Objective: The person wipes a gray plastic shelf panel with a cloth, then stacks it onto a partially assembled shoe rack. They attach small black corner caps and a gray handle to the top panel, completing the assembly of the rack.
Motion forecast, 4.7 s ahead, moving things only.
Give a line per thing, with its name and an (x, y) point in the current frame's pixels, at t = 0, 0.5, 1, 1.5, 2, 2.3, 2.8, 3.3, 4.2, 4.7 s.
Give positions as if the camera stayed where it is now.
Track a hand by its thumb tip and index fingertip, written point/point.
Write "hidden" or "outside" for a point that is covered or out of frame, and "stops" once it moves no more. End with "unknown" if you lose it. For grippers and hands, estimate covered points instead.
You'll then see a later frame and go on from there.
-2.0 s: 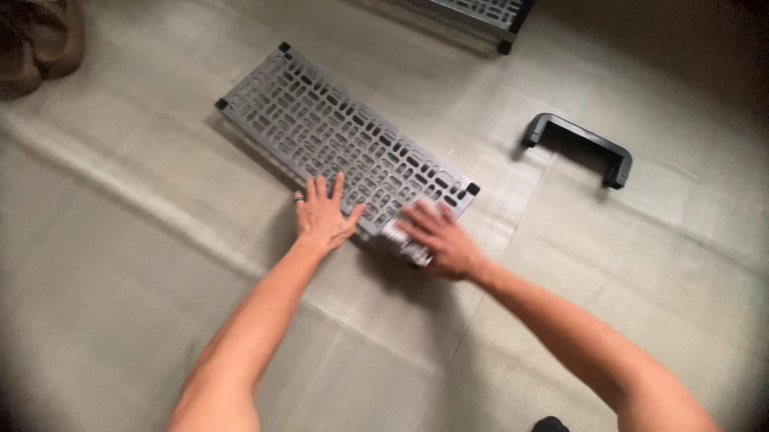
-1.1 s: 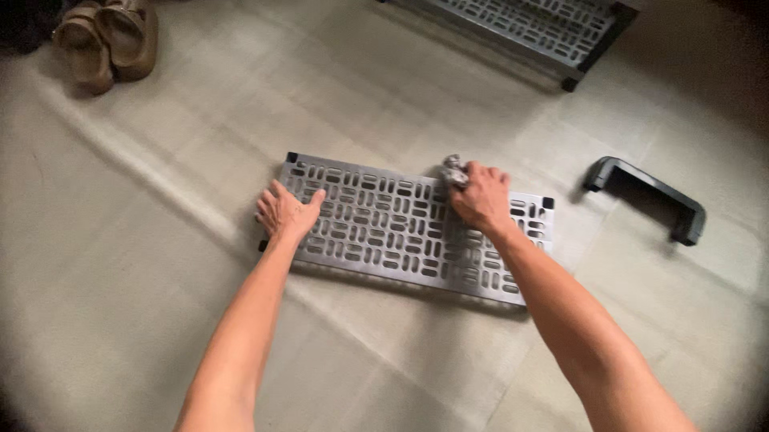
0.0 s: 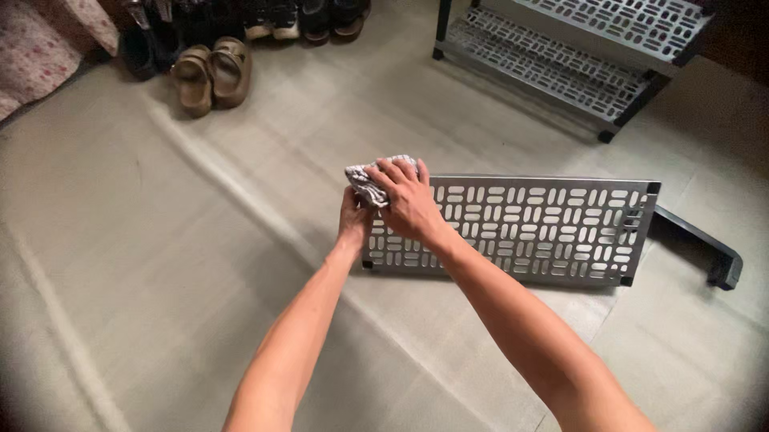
gray perforated plastic shelf panel: (507, 230) (491, 213) (490, 208) (488, 211) (469, 216) (488, 222) (468, 230) (471, 240) stops
white checked cloth: (375, 179) (444, 150) (388, 169) (394, 173) (514, 182) (527, 187) (555, 204) (563, 215) (615, 265) (625, 237)
left hand: (381, 197)/(366, 182) (365, 195)/(352, 180) (358, 193)/(345, 177) (357, 194)/(345, 176) (345, 200)/(330, 183) (401, 211)/(399, 163) (420, 215)/(424, 191) (510, 205)/(516, 189) (616, 258)/(608, 233) (603, 247)/(596, 225)
right hand: (387, 200)/(371, 168) (447, 163)/(447, 145) (397, 198)/(381, 162) (396, 198)/(379, 161) (512, 199)/(515, 168) (526, 217)/(527, 176) (558, 231)/(556, 190) (556, 245)/(561, 204) (602, 280)/(598, 265) (614, 259)/(636, 234)

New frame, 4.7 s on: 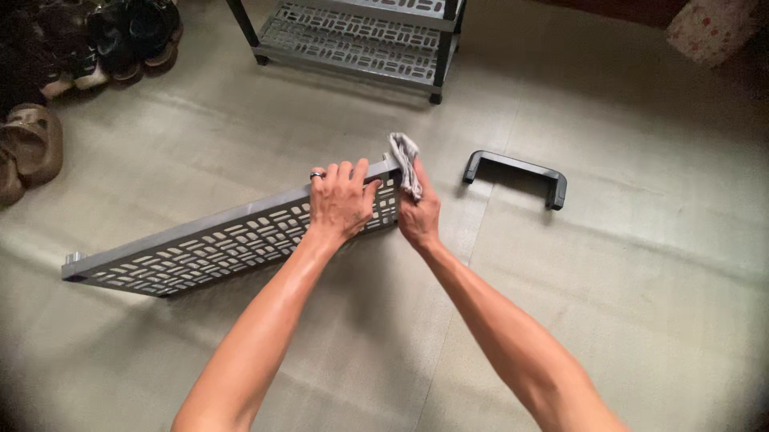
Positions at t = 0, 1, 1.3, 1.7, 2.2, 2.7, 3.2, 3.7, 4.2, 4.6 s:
gray perforated plastic shelf panel: (246, 236) (239, 234) (237, 234) (235, 232) (273, 165) (269, 171) (222, 174) (225, 160) (312, 117) (319, 132)
white checked cloth: (406, 163) (405, 186) (400, 142) (400, 153) (420, 164) (398, 153) (337, 160) (314, 153) (250, 211) (269, 164)
left hand: (377, 184)/(364, 167) (372, 181)/(359, 161) (372, 182)/(359, 162) (365, 184)/(362, 163) (340, 186)/(347, 177) (280, 240)/(303, 219) (320, 247)/(282, 191) (264, 231)/(257, 193) (279, 248)/(277, 247) (284, 260)/(283, 255)
right hand: (403, 188)/(415, 156) (398, 203)/(398, 180) (400, 177)/(403, 142) (402, 179)/(393, 157) (433, 160)/(430, 150) (388, 162)/(390, 152) (320, 185)/(326, 173) (318, 168)/(310, 143) (295, 237)/(244, 232) (293, 192)/(257, 172)

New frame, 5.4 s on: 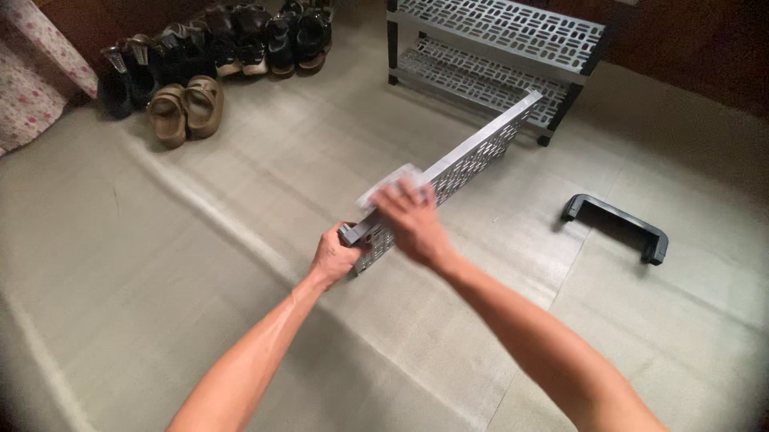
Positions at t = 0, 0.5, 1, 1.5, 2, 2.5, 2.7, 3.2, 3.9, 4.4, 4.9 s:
gray perforated plastic shelf panel: (442, 176) (430, 208) (434, 205) (405, 221) (403, 220) (406, 221) (408, 222) (386, 221) (360, 229) (370, 224) (369, 227)
white checked cloth: (389, 188) (433, 174) (392, 190) (479, 173) (428, 183) (469, 174) (446, 183) (503, 180) (512, 189) (498, 233) (506, 211)
left hand: (368, 246)/(364, 232) (324, 247)/(319, 224) (349, 222)/(350, 218) (341, 226)/(333, 205) (349, 198)/(352, 177) (408, 211)/(397, 189) (407, 216)/(408, 199) (374, 206)/(380, 190) (472, 217)/(472, 196) (480, 213)/(481, 200) (481, 216)/(481, 204)
right hand: (392, 220)/(376, 197) (423, 203)/(419, 178) (386, 220)/(375, 195) (474, 202)/(467, 166) (430, 215)/(412, 184) (457, 199)/(452, 171) (436, 212)/(428, 181) (490, 207)/(488, 175) (510, 216)/(514, 182) (488, 248)/(488, 226) (498, 226)/(499, 210)

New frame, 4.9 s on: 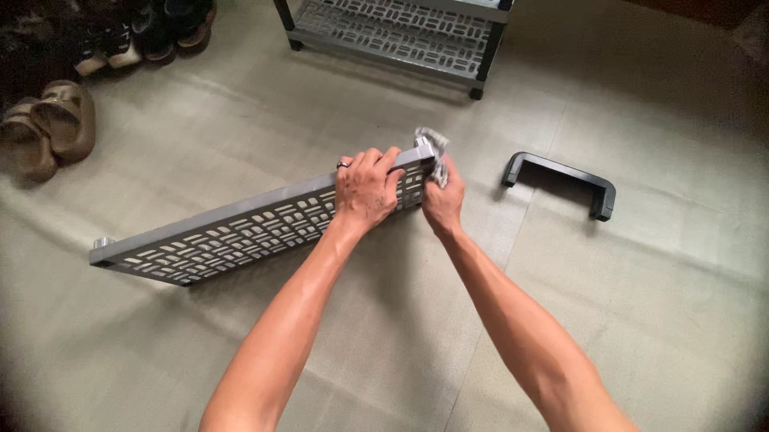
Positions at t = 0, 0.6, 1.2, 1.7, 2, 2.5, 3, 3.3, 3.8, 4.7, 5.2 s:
gray perforated plastic shelf panel: (272, 221) (275, 222) (320, 253) (336, 251) (333, 258) (347, 234) (352, 227) (364, 214) stops
white checked cloth: (434, 154) (442, 153) (457, 142) (446, 142) (414, 159) (405, 158) (353, 183) (305, 213) (402, 153) (416, 157) (347, 189)
left hand: (400, 172)/(398, 158) (394, 173)/(399, 143) (416, 220)/(427, 203) (424, 244)/(444, 227) (435, 249)/(438, 239) (281, 242)/(275, 237) (268, 264)/(258, 255) (254, 266)/(229, 241) (242, 244)/(232, 242) (235, 249)/(234, 243) (233, 247)/(230, 241)
right hand: (428, 174)/(426, 155) (433, 189)/(434, 152) (462, 151)/(462, 151) (457, 158)/(452, 138) (426, 167)/(421, 148) (412, 171)/(399, 144) (351, 196)/(338, 177) (314, 235)/(292, 214) (404, 174)/(396, 142) (421, 182)/(410, 150) (340, 214)/(342, 178)

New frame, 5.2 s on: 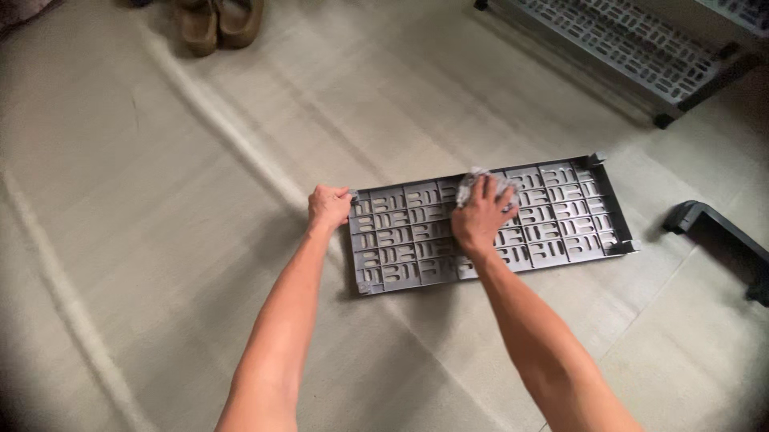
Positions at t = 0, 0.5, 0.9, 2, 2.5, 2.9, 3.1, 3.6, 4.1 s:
gray perforated plastic shelf panel: (487, 226) (485, 220) (484, 217) (485, 209) (483, 211) (497, 214) (502, 212) (498, 226) (495, 228)
white checked cloth: (482, 188) (404, 198) (371, 233) (386, 259) (405, 267) (450, 259) (420, 269) (509, 264) (488, 269)
left hand: (350, 195)/(348, 188) (348, 194)/(345, 186) (344, 193)/(341, 186) (347, 241)/(353, 238) (354, 244)/(353, 242) (373, 251)/(366, 259) (372, 255)/(368, 250) (378, 261)/(367, 245) (402, 283)/(424, 261)
right hand: (463, 209)/(482, 177) (394, 225)/(397, 186) (380, 264)/(356, 236) (400, 282)/(376, 277) (413, 290)/(397, 271) (448, 275)/(441, 257) (418, 290)/(408, 267) (526, 277)/(518, 261) (496, 288)/(484, 265)

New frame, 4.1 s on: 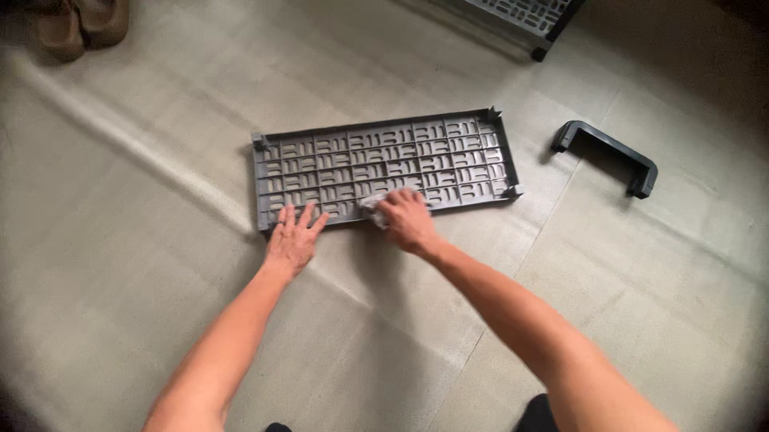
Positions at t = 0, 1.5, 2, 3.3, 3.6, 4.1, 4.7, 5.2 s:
gray perforated plastic shelf panel: (386, 169) (336, 169) (328, 159) (345, 150) (349, 143) (357, 148) (381, 158) (380, 154)
white checked cloth: (382, 208) (407, 242) (414, 228) (438, 178) (408, 217) (409, 190) (407, 171) (367, 223)
left hand: (306, 235)/(325, 211) (365, 223)/(342, 197) (373, 225)/(328, 207) (368, 219)/(329, 192) (365, 214)/(328, 187) (362, 216)/(327, 183) (349, 215)/(331, 172) (327, 208)/(325, 179)
right hand: (392, 224)/(378, 205) (419, 254)/(400, 238) (428, 238)/(411, 223) (435, 202)/(421, 171) (408, 240)/(384, 219) (400, 210)/(391, 188) (420, 193)/(393, 163) (374, 242)/(349, 232)

